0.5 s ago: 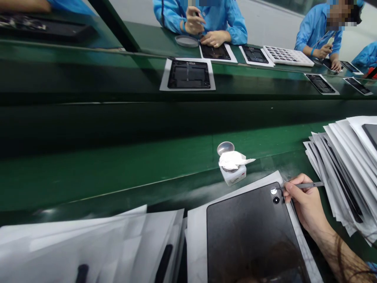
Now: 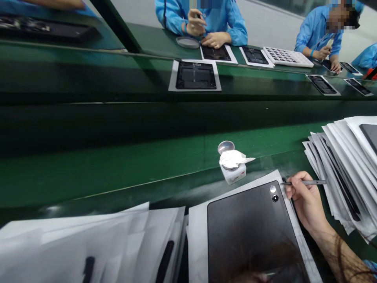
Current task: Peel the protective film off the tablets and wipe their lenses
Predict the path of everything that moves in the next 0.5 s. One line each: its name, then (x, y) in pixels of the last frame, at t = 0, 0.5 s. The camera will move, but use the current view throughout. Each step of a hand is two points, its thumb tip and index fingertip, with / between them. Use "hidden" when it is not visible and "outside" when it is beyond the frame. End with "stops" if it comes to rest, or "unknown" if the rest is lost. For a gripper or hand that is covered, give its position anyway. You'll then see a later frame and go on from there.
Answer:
black tweezers: (305, 182) (310, 272)
right hand: (292, 178)/(295, 184) outside/(271, 251)

